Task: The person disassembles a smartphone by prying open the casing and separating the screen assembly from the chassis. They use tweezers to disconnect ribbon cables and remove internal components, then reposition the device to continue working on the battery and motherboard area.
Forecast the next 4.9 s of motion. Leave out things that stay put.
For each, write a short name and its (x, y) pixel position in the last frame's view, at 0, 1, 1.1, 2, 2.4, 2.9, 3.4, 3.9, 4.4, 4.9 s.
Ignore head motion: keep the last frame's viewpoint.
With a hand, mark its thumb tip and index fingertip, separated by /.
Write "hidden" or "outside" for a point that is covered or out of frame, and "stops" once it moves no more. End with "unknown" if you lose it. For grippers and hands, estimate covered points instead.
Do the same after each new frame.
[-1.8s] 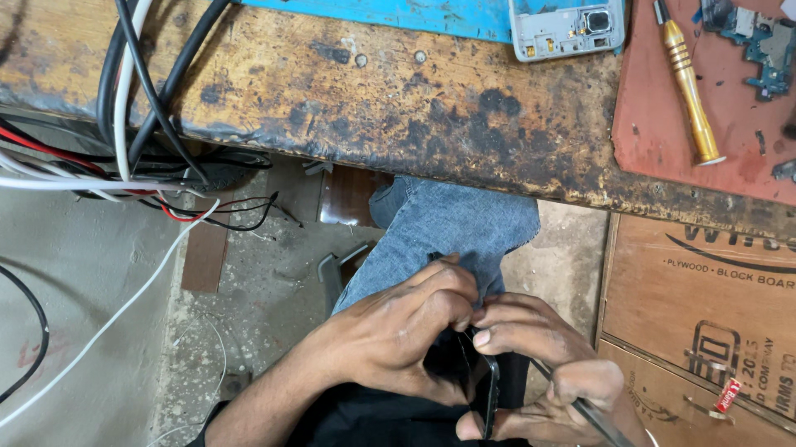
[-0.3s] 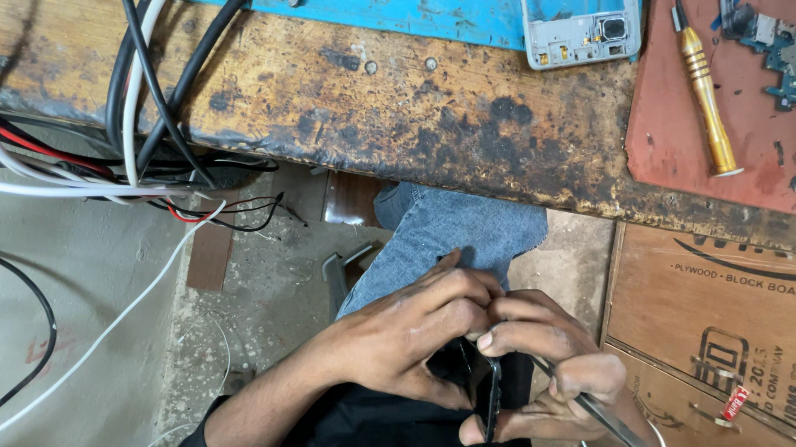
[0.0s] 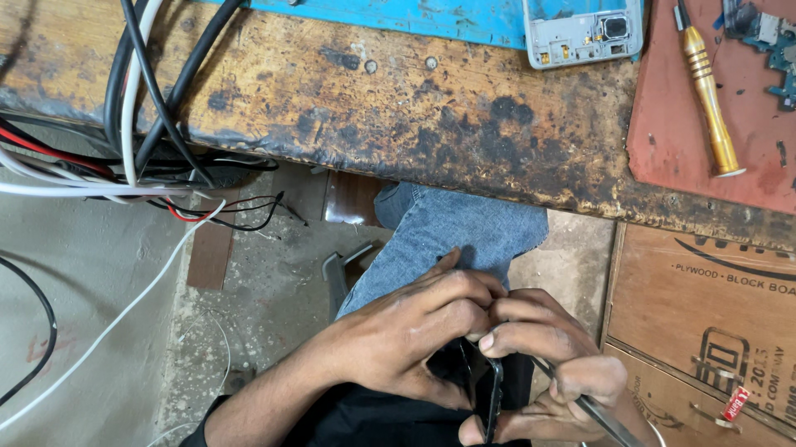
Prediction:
black smartphone chassis: (485, 382) (401, 205) (402, 119) outside outside outside outside outside outside outside
metal tweezers: (590, 405) (786, 378) outside (700, 279) (423, 257) (594, 366) outside outside outside outside
left hand: (465, 409)/(484, 336) (471, 266)/(505, 288) (493, 188)/(557, 187) (536, 89)/(578, 18) (533, 83)/(585, 24) (527, 103)/(570, 28) (550, 101)/(586, 32) (549, 86)/(588, 18) (542, 85)/(585, 24) (556, 82)/(605, 6)
right hand: (463, 435)/(556, 370) outside/(731, 344) outside/(754, 287) (707, 150)/(750, 149) (399, 271)/(394, 240) (576, 324)/(569, 274) outside (745, 169)/outside (682, 122)/(763, 86) (755, 67)/(764, 24)

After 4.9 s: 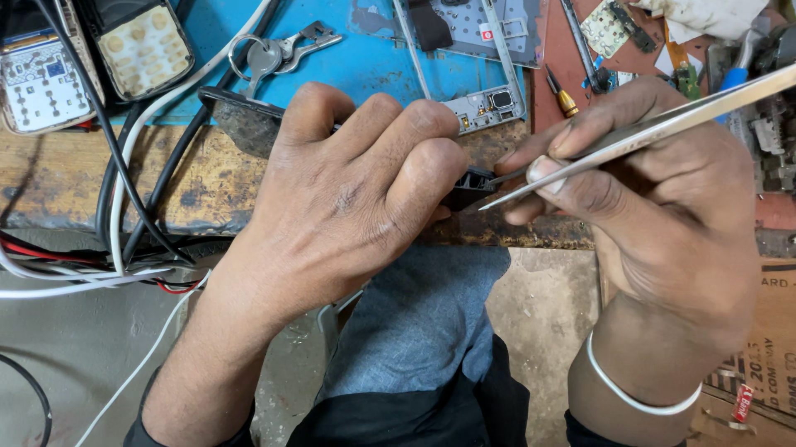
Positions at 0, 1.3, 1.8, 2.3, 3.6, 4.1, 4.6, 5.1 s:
black smartphone chassis: (348, 147) (349, 113) (355, 113) (354, 119) (361, 122) (361, 115) (349, 135) (351, 115)
metal tweezers: (653, 130) (661, 234) (643, 179) (640, 278) (563, 306) (670, 249) (653, 226) (627, 243)
left hand: (443, 191)/(450, 156) (449, 219)/(458, 169) (475, 216)/(469, 138) (484, 217)/(460, 155) (484, 212)/(475, 151) (478, 216)/(465, 151) (474, 202)/(458, 173) (471, 197)/(461, 136)
right hand: (560, 172)/(561, 144) (529, 197)/(569, 194) (584, 190)/(603, 162) (552, 236)/(599, 229) (516, 251)/(564, 253) (580, 237)/(662, 195) (600, 203)/(608, 180) (554, 210)/(599, 192)

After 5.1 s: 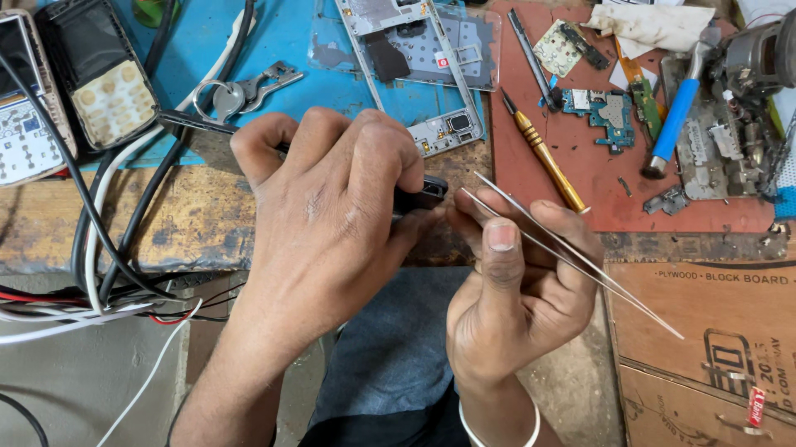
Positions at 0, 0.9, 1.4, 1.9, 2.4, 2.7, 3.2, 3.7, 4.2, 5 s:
black smartphone chassis: (302, 155) (301, 144) (296, 146) (300, 152) (301, 150) (310, 147) (325, 147) stops
metal tweezers: (575, 258) (512, 288) (545, 192) (527, 180) (528, 177) (548, 168) (579, 211) (586, 212) (570, 189) (574, 197)
left hand: (428, 221)/(401, 170) (439, 190)/(401, 147) (433, 206)/(401, 156) (440, 211)/(436, 165) (447, 213)/(436, 183) (456, 199)/(438, 163) (456, 207)/(432, 176) (449, 211)/(434, 194) (459, 211)/(436, 204) (460, 219)/(449, 196)
right hand: (506, 230)/(546, 211) (456, 210)/(508, 225) (473, 192)/(498, 178) (517, 182)/(515, 164) (517, 181)/(517, 151) (516, 173)/(523, 148) (532, 200)/(548, 189) (531, 202)/(550, 193) (504, 186)/(528, 179) (503, 189)/(529, 186)

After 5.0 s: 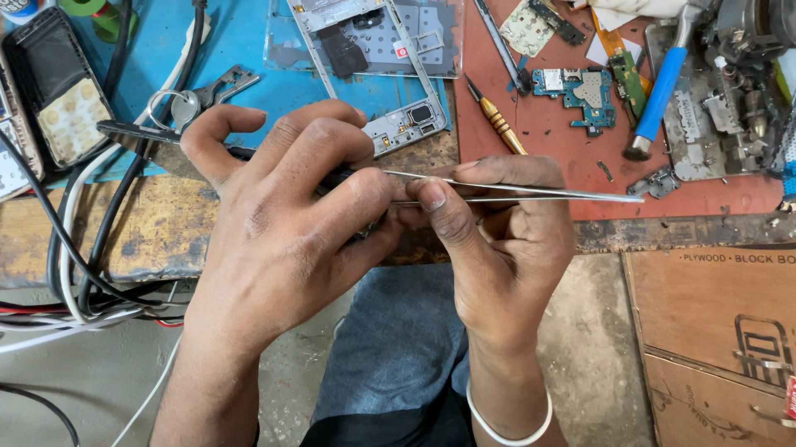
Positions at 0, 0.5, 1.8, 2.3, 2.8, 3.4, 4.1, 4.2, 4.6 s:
black smartphone chassis: (244, 164) (243, 167) (214, 270) (276, 303) (305, 268) (290, 195) (250, 266) (239, 280) (229, 295)
gold-backed phone screen panel: hidden hidden hidden (253, 306) (295, 269) (273, 197) (218, 274) (214, 280) (199, 304)
metal tweezers: (512, 192) (510, 196) (337, 210) (293, 232) stops
left hand: (402, 222)/(379, 200) (396, 230)/(372, 209) (293, 367)/(293, 366) outside outside (301, 351)/(262, 357) (260, 426)/(101, 177) (315, 399)/(191, 260) (270, 439)/outside
right hand: (440, 189)/(469, 183) (437, 193)/(463, 187) (361, 298)/(376, 226) outside/(319, 269) (291, 410)/(340, 197) (257, 358)/(346, 148) (293, 446)/(301, 226) outside/(272, 246) outside/(315, 238)

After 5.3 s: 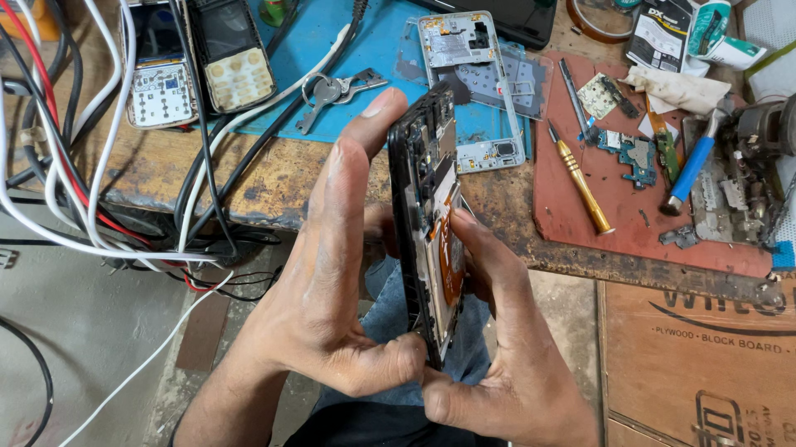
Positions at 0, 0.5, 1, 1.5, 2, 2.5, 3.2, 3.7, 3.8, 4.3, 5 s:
black smartphone chassis: (429, 223) (422, 224) (421, 205) (412, 186) (406, 184) (426, 179) (443, 147) (483, 130) (484, 131) (488, 128) (505, 125)
gold-backed phone screen panel: (407, 226) (393, 234) (393, 226) (388, 204) (386, 200) (409, 189) (406, 170) (412, 165) (412, 166) (413, 166) (406, 161)
left hand: (421, 337)/(335, 158) (403, 265)/(317, 107) (386, 208)/(345, 109) (351, 148)/(316, 100) (329, 107)/(307, 68) (399, 176)/(304, 65) (417, 192)/(403, 111) (412, 190)/(411, 119) (411, 190)/(413, 122) (409, 195)/(407, 115) (392, 197)/(398, 125)
right hand: (422, 402)/(464, 217) (415, 362)/(456, 218) (421, 345)/(468, 206) (429, 322)/(458, 193) (423, 304)/(445, 172) (452, 270)/(456, 163) (483, 238)/(463, 144) (538, 215)/(499, 151) (538, 216)/(499, 146) (552, 210)/(513, 159) (593, 196)/(529, 144)

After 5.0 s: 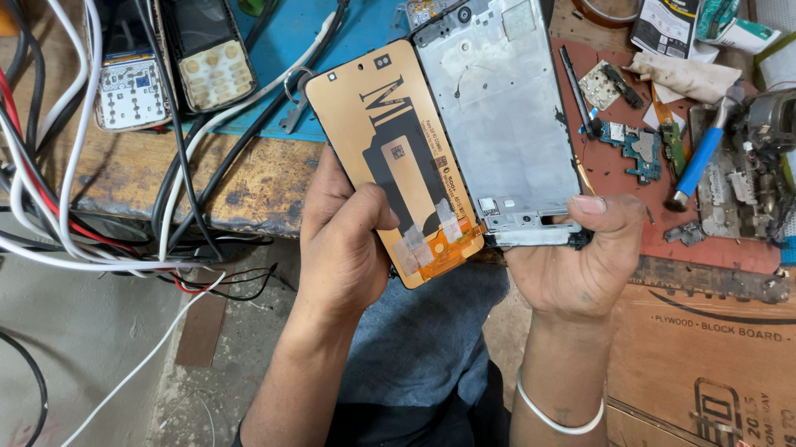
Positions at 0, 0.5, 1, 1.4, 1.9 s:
black smartphone chassis: (500, 124) (496, 121) (494, 129) (480, 138) (461, 125)
gold-backed phone screen panel: (394, 163) (389, 161) (388, 161) (381, 164) (353, 160)
left hand: (379, 202)/(386, 124) (373, 204)/(378, 124) (366, 199)/(380, 128) (356, 192)/(373, 120) (336, 203)/(336, 131)
right hand: (594, 201)/(525, 145) (598, 198)/(527, 142) (580, 184)/(523, 145) (527, 204)/(510, 157) (466, 230)/(500, 135)

